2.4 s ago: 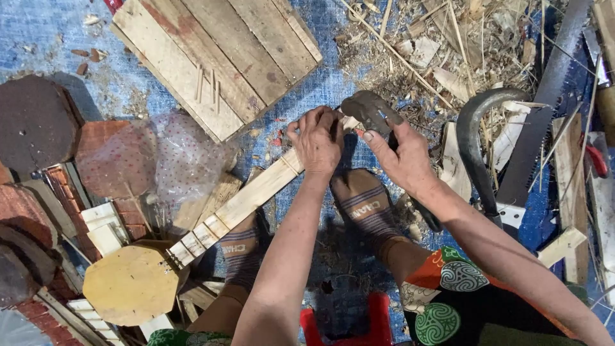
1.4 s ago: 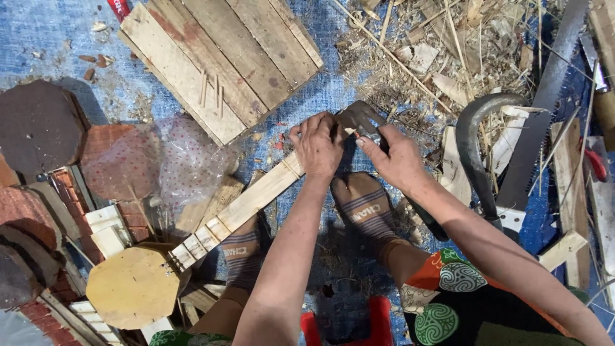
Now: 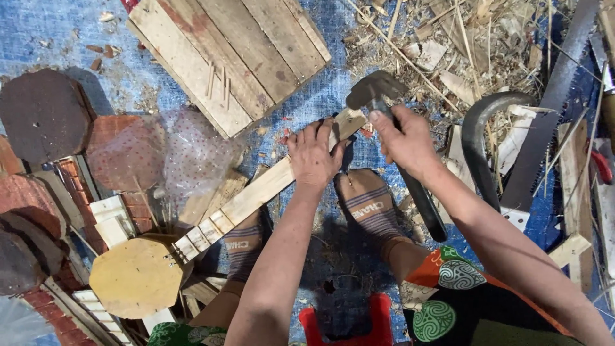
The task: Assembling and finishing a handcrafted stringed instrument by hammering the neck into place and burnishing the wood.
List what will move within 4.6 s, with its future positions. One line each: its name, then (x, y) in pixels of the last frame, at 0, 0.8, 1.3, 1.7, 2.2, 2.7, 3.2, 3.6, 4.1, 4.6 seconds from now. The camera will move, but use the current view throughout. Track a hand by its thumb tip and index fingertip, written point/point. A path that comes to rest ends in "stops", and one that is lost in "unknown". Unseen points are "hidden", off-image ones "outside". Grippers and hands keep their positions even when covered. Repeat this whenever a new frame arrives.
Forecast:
claw hammer with black handle: (397, 146) (392, 159) (390, 171) (401, 159) (391, 155) (390, 153) (394, 156) (391, 152) (397, 157) (397, 153)
right hand: (376, 114)/(380, 129) (369, 142)/(379, 143) (367, 151)/(371, 156) (382, 138)/(390, 139) (360, 142)/(371, 136) (359, 142)/(372, 137) (371, 137)/(375, 138) (361, 137)/(375, 134) (371, 136)/(382, 128) (374, 138)/(376, 144)

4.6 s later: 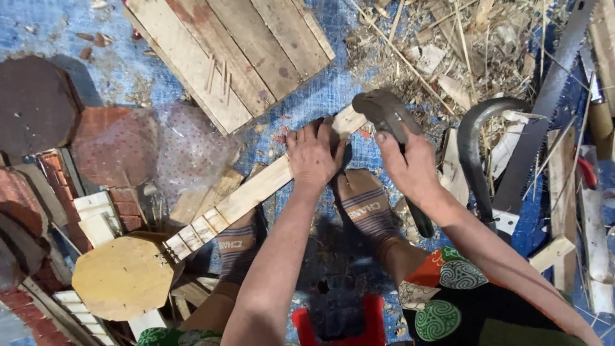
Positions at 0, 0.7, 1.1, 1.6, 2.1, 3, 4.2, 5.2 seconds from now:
wooden stringed instrument with yellow octagonal body: (214, 220) (217, 218) (215, 220) (213, 221) (215, 218) (226, 193) (196, 237) (194, 133)
claw hammer with black handle: (402, 152) (394, 155) (385, 165) (385, 157) (391, 148) (450, 152) stops
left hand: (345, 141)/(329, 120) (344, 143)/(328, 124) (345, 142)/(327, 123) (340, 144)/(324, 128) (341, 141)/(325, 127) (301, 161)/(295, 121) (241, 243)/(235, 183) (177, 176)/(152, 175)
right hand: (378, 137)/(380, 143) (361, 137)/(375, 141) (357, 148)/(367, 135) (351, 134)/(361, 134) (360, 127)/(368, 127) (402, 122)/(415, 104) (403, 156)/(387, 131) (332, 167)/(331, 131)

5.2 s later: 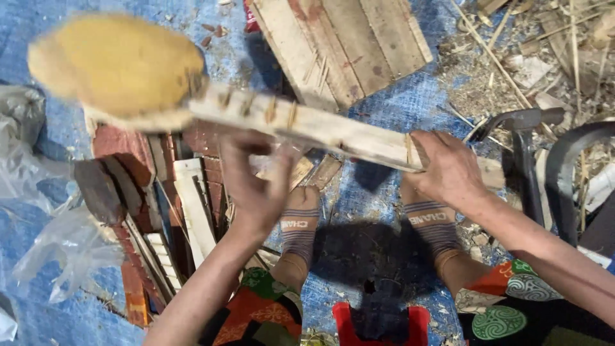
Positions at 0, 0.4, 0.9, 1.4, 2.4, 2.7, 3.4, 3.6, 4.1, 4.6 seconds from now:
wooden stringed instrument with yellow octagonal body: (283, 118) (286, 57) (309, 37) (525, 126) (473, 199) (458, 197) (384, 184) (375, 181) (370, 174) (359, 167)
left hand: (286, 144)/(268, 139) (345, 77)/(288, 58) (344, 88)/(301, 33) (394, 191)/(431, 129) (382, 230)/(425, 175) (374, 227)/(419, 174) (381, 202)/(376, 173) (371, 192)/(362, 172) (363, 180)/(359, 168) (348, 177)/(345, 168)
right hand: (404, 171)/(411, 135) (376, 183)/(385, 150) (356, 197)/(360, 166) (521, 167)/(489, 97) (530, 233)/(502, 178) (527, 228)/(502, 173) (429, 164)/(412, 158) (414, 154)/(405, 161) (403, 148)/(398, 159) (395, 160)/(396, 165)

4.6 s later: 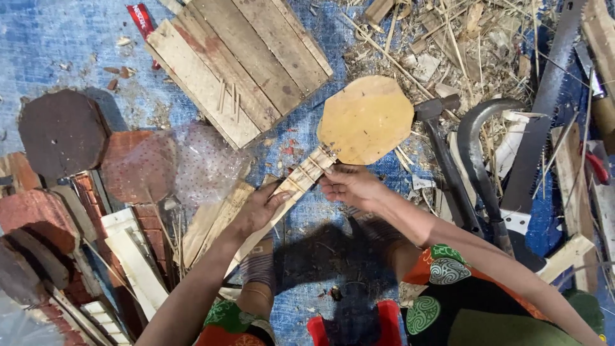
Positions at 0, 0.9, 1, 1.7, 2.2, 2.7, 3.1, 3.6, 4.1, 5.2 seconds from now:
claw hammer with black handle: (444, 157) (444, 157) (444, 157) (432, 147) (428, 146) (358, 174) (356, 173) (352, 174) (357, 168) (356, 171)
right hand: (325, 170)/(329, 173) (385, 143)/(380, 156) (391, 150)/(398, 152) (442, 160)/(458, 156) (431, 158)/(441, 147) (378, 189)/(387, 175) (375, 183)/(387, 176) stops

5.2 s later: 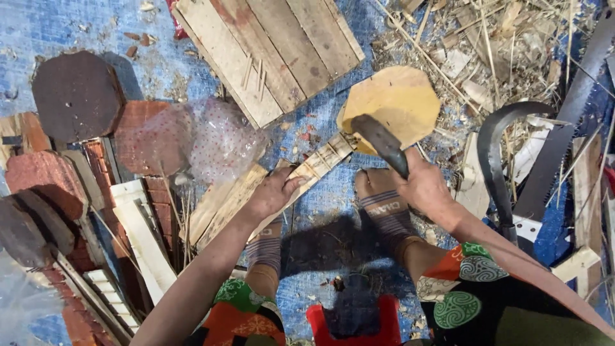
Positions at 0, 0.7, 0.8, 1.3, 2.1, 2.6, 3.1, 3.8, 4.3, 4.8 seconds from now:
claw hammer with black handle: (392, 156) (392, 159) (395, 149) (399, 156) (405, 154) (399, 156) (408, 161) (402, 163) (409, 167) (404, 156)
right hand: (392, 173)/(404, 166) (393, 177)/(405, 167) (394, 167)/(403, 159) (393, 174)/(409, 169) (393, 171)/(408, 166) (400, 173)/(408, 168) (398, 178)/(414, 175) (402, 180)/(413, 173) (405, 184)/(410, 181) (402, 177)/(413, 165)

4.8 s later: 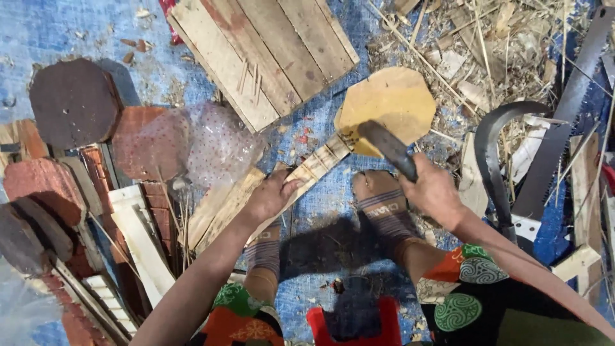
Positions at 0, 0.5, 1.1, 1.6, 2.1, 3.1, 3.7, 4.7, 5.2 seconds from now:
wooden stringed instrument with yellow octagonal body: (308, 169) (310, 168) (310, 168) (308, 168) (307, 169) (330, 181) (333, 191) (331, 189) (332, 183)
claw hammer with black handle: (399, 159) (390, 159) (399, 150) (433, 133) (497, 118) (509, 141) stops
left hand: (300, 181)/(289, 178) (300, 180)/(289, 175) (300, 179)/(290, 175) (300, 180)/(290, 176) (299, 182)/(290, 176) (309, 211)/(297, 190) (316, 216)/(310, 189) (313, 219)/(318, 180) (312, 217)/(317, 176)
right hand: (398, 179)/(409, 167) (391, 177)/(402, 166) (398, 168)/(405, 162) (418, 151)/(435, 151) (484, 134)/(509, 131) (345, 196)/(355, 173) (340, 183)/(326, 171) (350, 178)/(341, 165) (345, 160)/(338, 155)

